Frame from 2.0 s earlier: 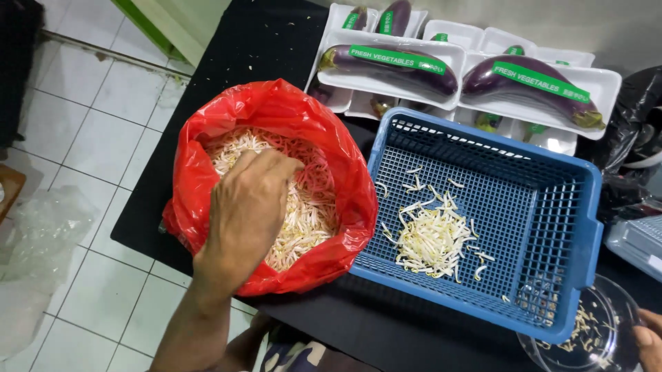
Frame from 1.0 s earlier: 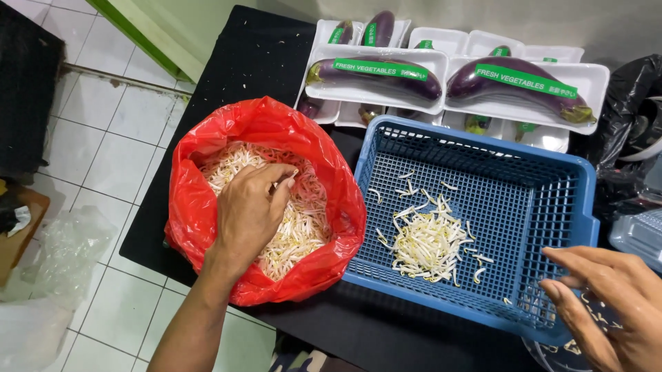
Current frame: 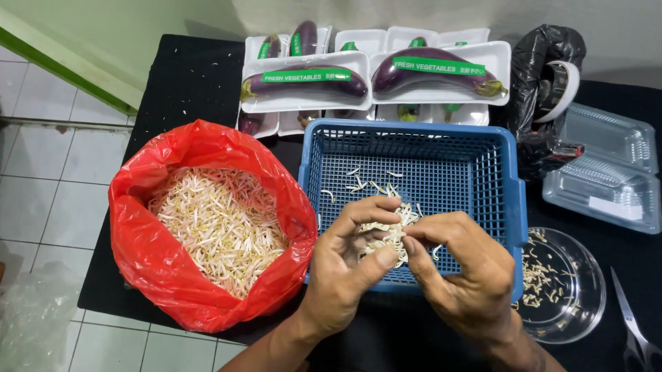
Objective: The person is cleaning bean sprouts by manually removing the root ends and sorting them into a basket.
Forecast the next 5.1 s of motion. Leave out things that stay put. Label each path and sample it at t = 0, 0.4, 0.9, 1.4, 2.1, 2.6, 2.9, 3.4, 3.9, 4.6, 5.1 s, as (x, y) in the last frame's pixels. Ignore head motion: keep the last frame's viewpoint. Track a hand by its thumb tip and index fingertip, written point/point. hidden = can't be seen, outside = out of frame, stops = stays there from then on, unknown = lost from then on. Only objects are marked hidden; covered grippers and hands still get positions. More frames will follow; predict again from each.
white bean sprout: (385, 227) (398, 238) hidden hidden hidden hidden hidden hidden hidden hidden hidden
white bean sprout: hidden hidden hidden hidden (255, 216) (372, 235) (386, 232) (384, 243) hidden hidden hidden
left hand: (394, 251)/(396, 221) (401, 240)/(394, 235) (383, 233)/(378, 204) (244, 203)/(248, 205) (255, 220)/(262, 211) (376, 243)/(374, 233) (395, 250)/(389, 221) (392, 248)/(389, 250) (283, 218)/(301, 202) (238, 212)/(247, 209) (345, 244)/(339, 237)
right hand: (403, 240)/(408, 234) (404, 242)/(407, 232) (556, 270)/(551, 277) (515, 255)/(526, 210) (428, 273)/(416, 238) (390, 252)/(386, 233) (397, 239)/(403, 237) (397, 251)/(397, 249) (591, 269)/(583, 244) (522, 255)/(517, 209) (369, 251)/(366, 231)

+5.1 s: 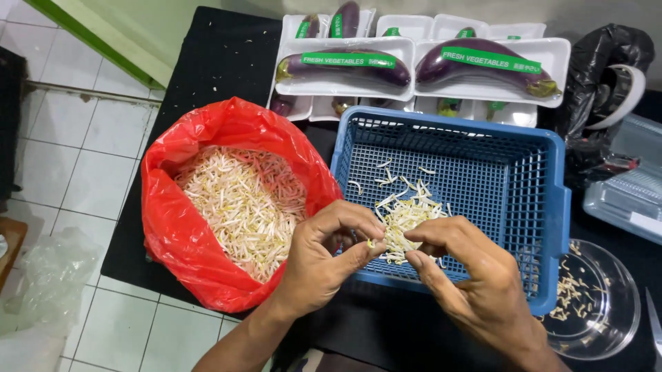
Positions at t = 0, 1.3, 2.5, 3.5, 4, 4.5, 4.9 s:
white bean sprout: (379, 241) (411, 240) (441, 249) hidden hidden hidden hidden
curved white bean sprout: hidden hidden hidden hidden hidden (316, 203) (416, 222)
left hand: (384, 247)/(379, 239) (412, 244)/(408, 240) (438, 245)/(434, 240) (242, 208)/(256, 188) (281, 193)/(282, 196) (308, 211)/(315, 200) (415, 232)/(412, 227)
right hand: (407, 256)/(406, 235) (415, 243)/(421, 238) (523, 299)/(522, 275) unknown

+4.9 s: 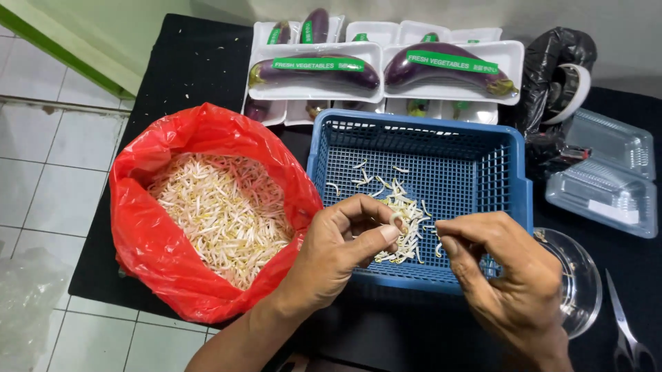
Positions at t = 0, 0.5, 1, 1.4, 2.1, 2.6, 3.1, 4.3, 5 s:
curved white bean sprout: (398, 222) (414, 228) (417, 222) (417, 256) stops
white bean sprout: hidden hidden hidden hidden (264, 193) (382, 214) (403, 234) hidden hidden
left hand: (397, 231)/(394, 226) (421, 232)/(420, 224) (410, 223)/(409, 223) (265, 204)/(273, 185) (265, 198)/(262, 197) (385, 220)/(385, 210) (406, 237)/(404, 227) (244, 200)/(254, 199) (244, 201)/(247, 196)
right hand: (444, 241)/(441, 227) (419, 231)/(423, 224) (453, 236)/(453, 247) (574, 290)/(574, 277) (495, 256)/(493, 232) (393, 247)/(399, 224) (407, 234)/(416, 224) (548, 269)/(559, 245) (455, 261)/(446, 226)

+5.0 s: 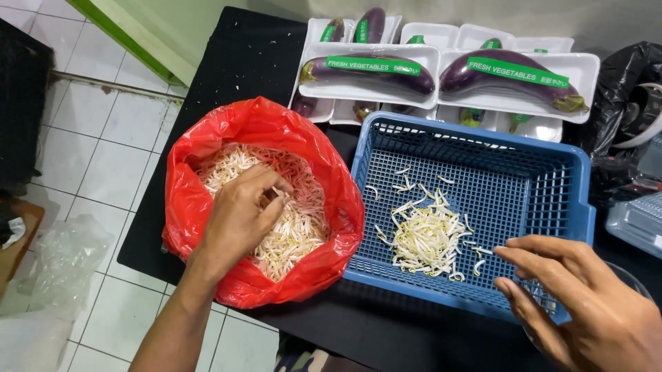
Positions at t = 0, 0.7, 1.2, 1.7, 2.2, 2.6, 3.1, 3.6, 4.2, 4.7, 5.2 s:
white bean sprout: (283, 193) (402, 255) (418, 247) hidden hidden hidden hidden hidden hidden hidden hidden
white bean sprout: hidden hidden hidden hidden hidden hidden hidden (397, 244) (422, 253) hidden hidden
left hand: (286, 198)/(289, 193) (405, 262)/(404, 251) (420, 247)/(416, 244) (395, 227)/(411, 201) (292, 209)/(297, 207) (291, 203)/(298, 204) (280, 205)/(287, 205) (402, 249)/(399, 240) (426, 257)/(422, 250) (302, 210)/(312, 185) (295, 196)/(302, 202)
right hand: (502, 288)/(497, 251) (414, 265)/(417, 243) (424, 247)/(429, 245) (650, 293)/(633, 303) (611, 340)/(615, 272) (549, 310)/(552, 254) (508, 278)/(508, 241) (418, 263)/(421, 239) (441, 252)/(437, 261) (659, 327)/(652, 349) (542, 290)/(562, 244)

